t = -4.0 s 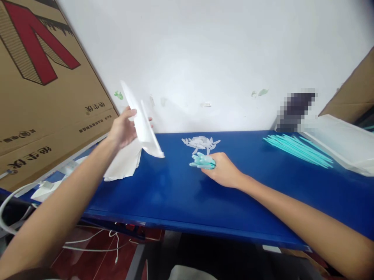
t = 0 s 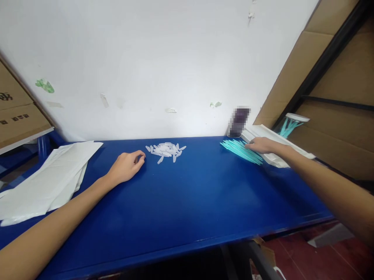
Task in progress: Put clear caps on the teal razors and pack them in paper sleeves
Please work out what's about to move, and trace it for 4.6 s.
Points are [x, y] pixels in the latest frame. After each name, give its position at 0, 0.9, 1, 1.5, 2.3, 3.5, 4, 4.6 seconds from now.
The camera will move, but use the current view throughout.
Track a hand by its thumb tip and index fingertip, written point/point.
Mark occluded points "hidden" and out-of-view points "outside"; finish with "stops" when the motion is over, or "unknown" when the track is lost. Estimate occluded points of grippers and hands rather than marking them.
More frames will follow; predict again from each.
bunch of teal razors: [241, 152] [241, 153] [241, 153] [229, 158] [184, 176] [182, 184] [182, 184] [189, 185]
left hand: [144, 159]/[145, 160] [144, 158]/[145, 159] [144, 158]/[145, 159] [144, 158]/[146, 160] [149, 161]/[152, 165] [160, 172]/[165, 166] [159, 174]/[167, 168] [183, 192]/[192, 180]
right hand: [244, 146]/[251, 149] [235, 152]/[239, 151] [235, 154]/[240, 154] [228, 160]/[233, 162] [188, 172]/[196, 176] [187, 172]/[192, 174] [217, 147]/[220, 150] [236, 151]/[240, 150]

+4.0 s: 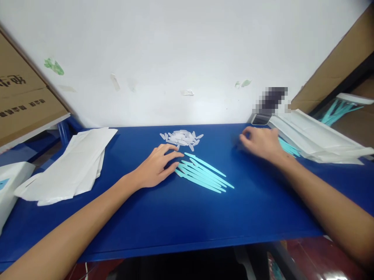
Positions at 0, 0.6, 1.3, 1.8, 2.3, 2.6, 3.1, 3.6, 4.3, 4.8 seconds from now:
bunch of teal razors: [202, 174] [210, 177] [194, 180] [194, 180] [194, 180] [194, 180] [194, 180] [194, 180] [191, 181] [188, 180]
pair of teal razors: hidden hidden [215, 153] [214, 160] [214, 160] [211, 161] [212, 164] [194, 165] [191, 167] [188, 168]
teal razor: hidden hidden hidden [240, 138] [229, 144] [212, 157] [209, 160] [192, 162] hidden hidden
left hand: [177, 164]/[184, 158] [204, 184]/[212, 172] [177, 154]/[183, 151] [174, 152]/[178, 149] [158, 141]/[162, 144] [165, 147]/[169, 151] [166, 149]/[154, 160] [161, 147]/[149, 157] [189, 174]/[198, 168] [174, 159]/[182, 154]
right hand: [241, 136]/[243, 139] [262, 141]/[266, 140] [219, 154]/[218, 154] [228, 151]/[229, 149] [234, 147]/[232, 149] [220, 164]/[216, 159] [215, 168]/[222, 168] [199, 167]/[209, 168] [194, 194]/[193, 191] [199, 197]/[190, 191]

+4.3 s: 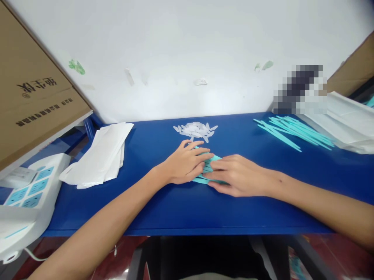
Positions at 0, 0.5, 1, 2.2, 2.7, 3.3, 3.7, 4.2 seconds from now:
bunch of teal razors: [207, 170] [204, 170] [208, 178] stops
pair of teal razors: [206, 157] [203, 158] [203, 158] [205, 157] [207, 156] [209, 156] [208, 155] [215, 151]
left hand: [204, 164]/[213, 158] [189, 149]/[196, 145] [183, 141]/[188, 142] [187, 144]/[189, 147] [187, 145]/[189, 147] [188, 149]/[196, 142] [182, 141]/[188, 141] [179, 144]/[187, 144]
right hand: [210, 183]/[208, 180] [216, 186]/[205, 181] [220, 175]/[206, 172] [216, 166]/[210, 165] [217, 160]/[210, 155] [217, 159]/[212, 153] [217, 159]/[212, 156] [224, 152]/[223, 154]

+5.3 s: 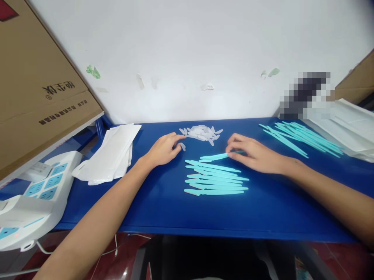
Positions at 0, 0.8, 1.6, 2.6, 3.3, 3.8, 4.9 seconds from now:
pair of teal razors: [221, 156] [229, 158] [233, 152] [229, 151] [228, 151] [229, 148] [232, 148]
left hand: [180, 145]/[186, 139] [204, 146]/[207, 150] [189, 152]/[192, 150] [185, 140]/[180, 148] [188, 145]/[188, 146] [189, 149]/[187, 151] [185, 151]/[184, 147]
right hand: [228, 153]/[227, 157] [233, 158]/[237, 159] [239, 157]/[244, 158] [231, 154]/[241, 160] [233, 154]/[242, 157] [232, 150]/[244, 157] [239, 150]/[245, 155]

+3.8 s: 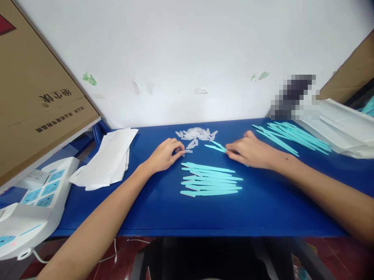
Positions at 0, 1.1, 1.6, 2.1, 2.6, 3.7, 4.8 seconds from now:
pair of teal razors: [224, 149] [226, 149] [223, 148] [215, 149] [210, 155] [210, 156] [208, 157]
clear razor cap: [182, 152] [181, 153] [189, 155] [191, 155] stops
clear razor cap: [188, 151] [183, 154] [190, 157] [192, 156] stops
left hand: [186, 152]/[183, 154] [181, 154]/[181, 149] [189, 156]/[187, 157] [190, 156]/[189, 157] [191, 156]/[190, 157] stops
right hand: [227, 152]/[238, 158] [233, 151]/[239, 156] [229, 151]/[232, 153] [224, 151]/[222, 153] [221, 154]/[217, 157] [219, 156]/[215, 157] [215, 158]/[208, 155]

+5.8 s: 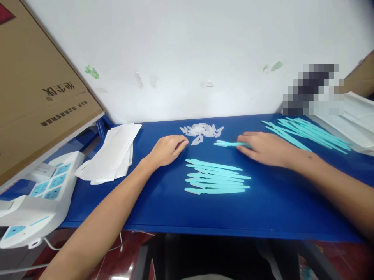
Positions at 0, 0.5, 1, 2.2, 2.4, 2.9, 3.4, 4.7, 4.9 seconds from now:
pair of teal razors: [214, 164] [214, 164] [216, 163] [220, 158] [220, 160] [226, 163] [226, 152] stops
clear razor cap: [196, 142] [196, 142] [192, 145] [193, 147] [194, 148] [196, 150] [197, 149] [200, 154] [200, 154]
left hand: [187, 142]/[188, 146] [185, 146]/[197, 140] [185, 144]/[193, 145] [190, 149]/[193, 146] [192, 150]/[195, 147] [192, 150]/[195, 149] [192, 150]/[196, 149] [196, 155]/[201, 154] [197, 155]/[201, 154]
right hand: [237, 147]/[240, 149] [221, 163]/[221, 164] [225, 166]/[226, 168] [227, 159]/[223, 157] [226, 160]/[227, 162] [235, 167]/[240, 168] [232, 156]/[229, 156] [230, 154]/[220, 151] [230, 154]/[220, 150]

